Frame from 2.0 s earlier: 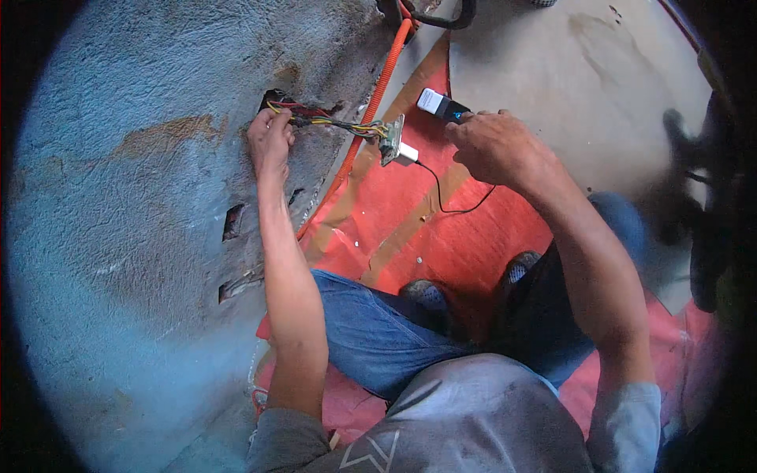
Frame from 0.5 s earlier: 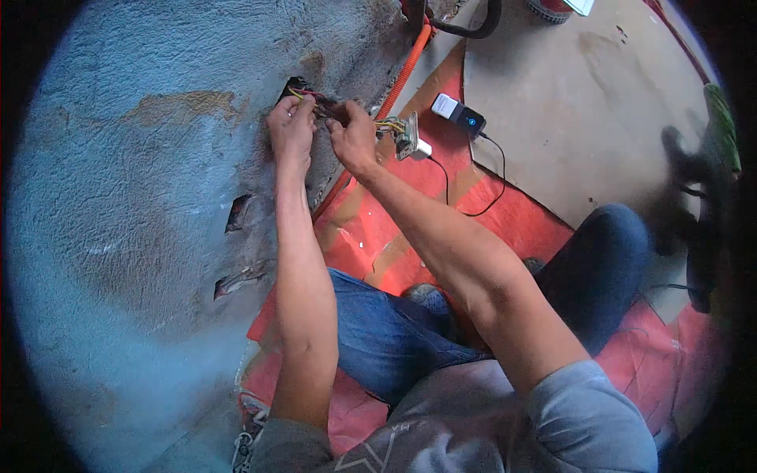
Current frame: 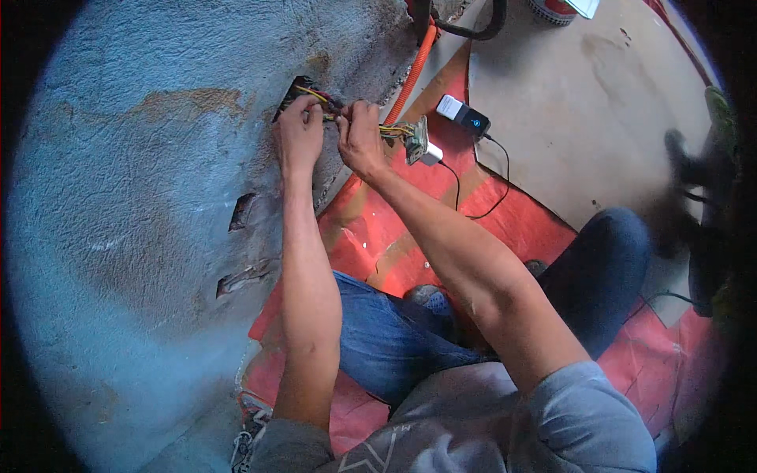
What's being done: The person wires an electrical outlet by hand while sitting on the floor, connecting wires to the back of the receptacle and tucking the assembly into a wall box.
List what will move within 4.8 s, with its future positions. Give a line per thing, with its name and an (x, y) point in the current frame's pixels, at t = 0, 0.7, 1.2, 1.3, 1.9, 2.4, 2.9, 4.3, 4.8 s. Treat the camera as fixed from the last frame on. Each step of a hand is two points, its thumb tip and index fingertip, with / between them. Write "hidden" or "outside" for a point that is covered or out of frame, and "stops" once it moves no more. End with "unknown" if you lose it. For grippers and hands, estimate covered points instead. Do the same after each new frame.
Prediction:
right hand: (343, 113)/(351, 107) (355, 100)/(364, 101) (349, 115)/(354, 110) (349, 117)/(353, 111) (345, 111)/(348, 105) stops

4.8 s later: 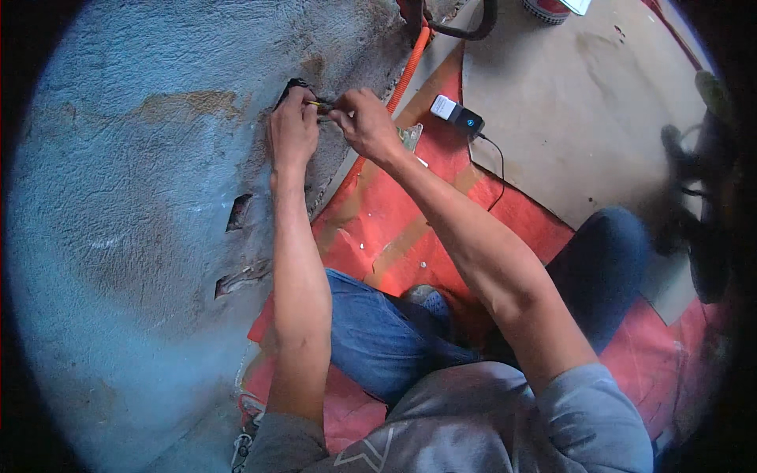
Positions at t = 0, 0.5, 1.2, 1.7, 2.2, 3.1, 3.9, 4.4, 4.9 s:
electrical outlet with white charger plugged in: (410, 140) (410, 138) (411, 157) (406, 143) (407, 142) (390, 188) (393, 173) (394, 180) (392, 184)
left hand: (312, 101)/(309, 93) (313, 102)/(310, 95) (316, 98)/(310, 95) (316, 99)/(311, 97) (315, 98)/(311, 96) (319, 122)/(316, 126) (317, 119)/(309, 119) (318, 122)/(310, 126) (317, 125)/(313, 129)
right hand: (341, 111)/(344, 98) (342, 109)/(345, 103) (339, 120)/(343, 113) (350, 113)/(352, 103) (338, 119)/(342, 111) (341, 124)/(335, 120) (335, 122)/(332, 114) (334, 130)/(339, 120) (333, 132)/(337, 122)

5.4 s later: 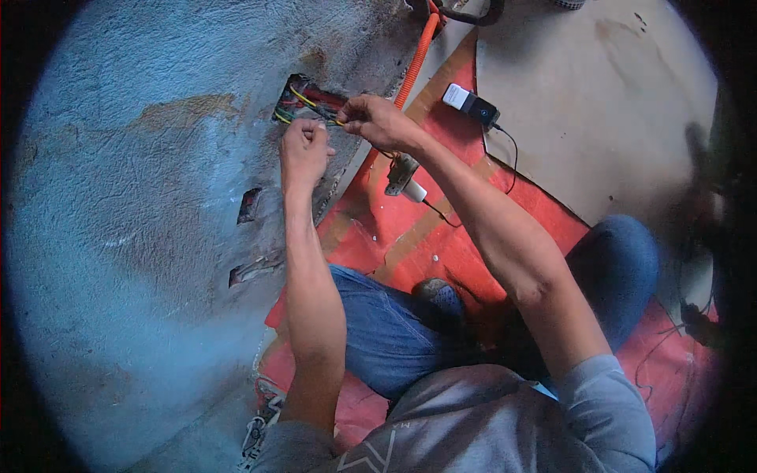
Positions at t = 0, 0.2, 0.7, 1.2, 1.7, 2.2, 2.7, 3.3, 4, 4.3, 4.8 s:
bundle of colored electrical wires: (328, 108) (330, 107) (332, 109) (327, 110) (330, 110) (331, 110) (331, 110) (332, 110) (331, 111) (332, 109) (341, 99)
electrical outlet with white charger plugged in: (401, 175) (404, 173) (399, 175) (408, 171) (413, 170) (411, 171) (411, 170) (411, 171) (410, 170) (412, 169) (424, 162)
left hand: (323, 121)/(320, 123) (325, 118)/(325, 120) (322, 126)/(319, 123) (308, 114)/(305, 117) (307, 110)/(304, 112) (304, 109)/(301, 114) (302, 108)/(300, 115) (301, 114)/(301, 121) (301, 114)/(301, 119) (298, 114)/(300, 119) (616, 368)/(633, 304)
right hand: (346, 124)/(345, 117) (348, 122)/(347, 115) (346, 131)/(347, 117) (346, 113)/(355, 107) (349, 108)/(357, 108) (349, 109)/(357, 111) (347, 109)/(357, 110) (349, 108)/(357, 110) (348, 109)/(355, 111) (350, 106)/(357, 107) (353, 107)/(360, 106)

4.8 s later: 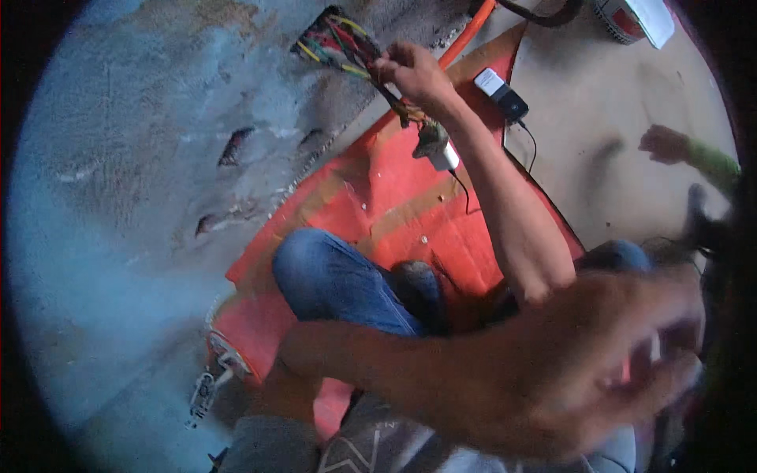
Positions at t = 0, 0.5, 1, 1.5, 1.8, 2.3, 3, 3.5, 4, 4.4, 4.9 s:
bundle of colored electrical wires: (357, 54) (347, 60) stops
electrical outlet with white charger plugged in: (432, 141) (424, 139) (426, 141) (418, 142) (415, 144) (417, 143) (417, 144) (412, 151) stops
left hand: (658, 393)/(670, 340) outside/(617, 452) (454, 267)/(451, 243) (349, 94)/(344, 92) (354, 78)/(350, 75) (342, 73)/(341, 75) (347, 87)/(346, 89) (354, 76)/(345, 73) (352, 78)/(345, 78) (347, 85)/(338, 87) (353, 68)/(349, 68)
right hand: (369, 65)/(376, 67) (362, 65)/(371, 63) (369, 63)/(373, 59) (364, 66)/(370, 64) (361, 71)/(368, 68) (361, 71)/(366, 67) (363, 67)/(368, 68) (360, 71)/(365, 71) stops

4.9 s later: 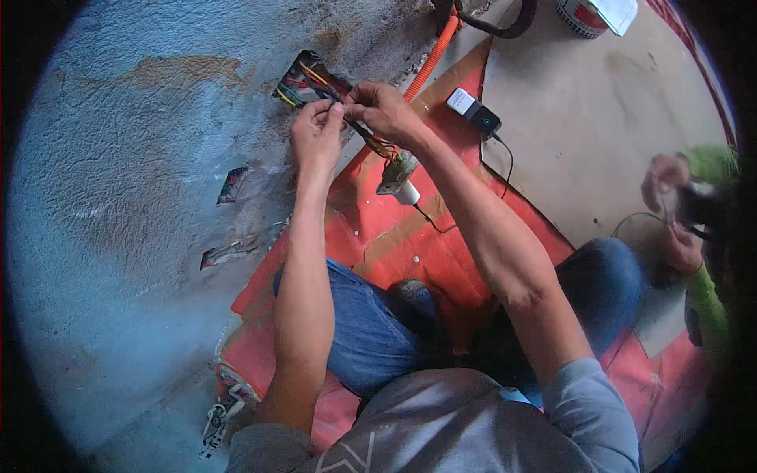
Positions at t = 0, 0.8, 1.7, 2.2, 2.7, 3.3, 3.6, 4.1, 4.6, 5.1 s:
electrical outlet with white charger plugged in: (397, 176) (391, 182) (392, 188) (395, 186) (391, 185) (395, 181) (394, 186) (389, 191) stops
left hand: (339, 100)/(336, 100) (343, 103)/(338, 99) (340, 107)/(342, 104) (341, 108)/(341, 100) (339, 111)/(339, 103) (326, 108)/(333, 104) stops
right hand: (344, 106)/(351, 104) (348, 99)/(345, 102) (326, 93)/(328, 94) (327, 90)/(329, 88) (327, 92)/(332, 89) (330, 89)/(332, 92) (328, 94)/(333, 92) (329, 92)/(327, 96) (329, 97)/(327, 94) (328, 101)/(328, 93)

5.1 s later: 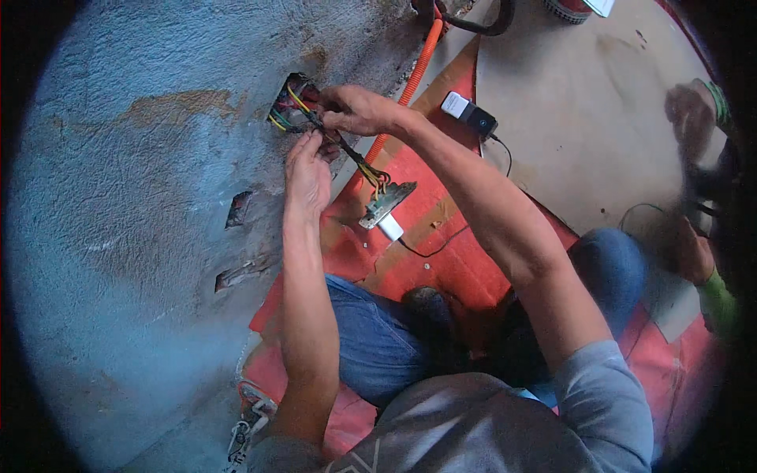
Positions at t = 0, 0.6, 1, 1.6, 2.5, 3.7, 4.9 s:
bundle of colored electrical wires: (317, 121) (316, 119) (316, 119) (317, 120) (328, 117) (334, 111) (333, 113)
electrical outlet with white charger plugged in: (388, 206) (389, 205) (391, 204) (393, 204) (405, 189) (413, 177) (409, 179)
left hand: (317, 128)/(322, 118) (314, 130)/(318, 126) (316, 130)/(320, 126) (317, 131)/(319, 125) (320, 124)/(324, 116) (319, 113)/(321, 102) (325, 113)/(327, 118)
right hand: (323, 119)/(322, 110) (318, 107)/(322, 117) (317, 111)/(322, 120) (319, 118)/(323, 119) (342, 127)/(346, 120) (344, 117)/(352, 114) (345, 121)/(350, 114)

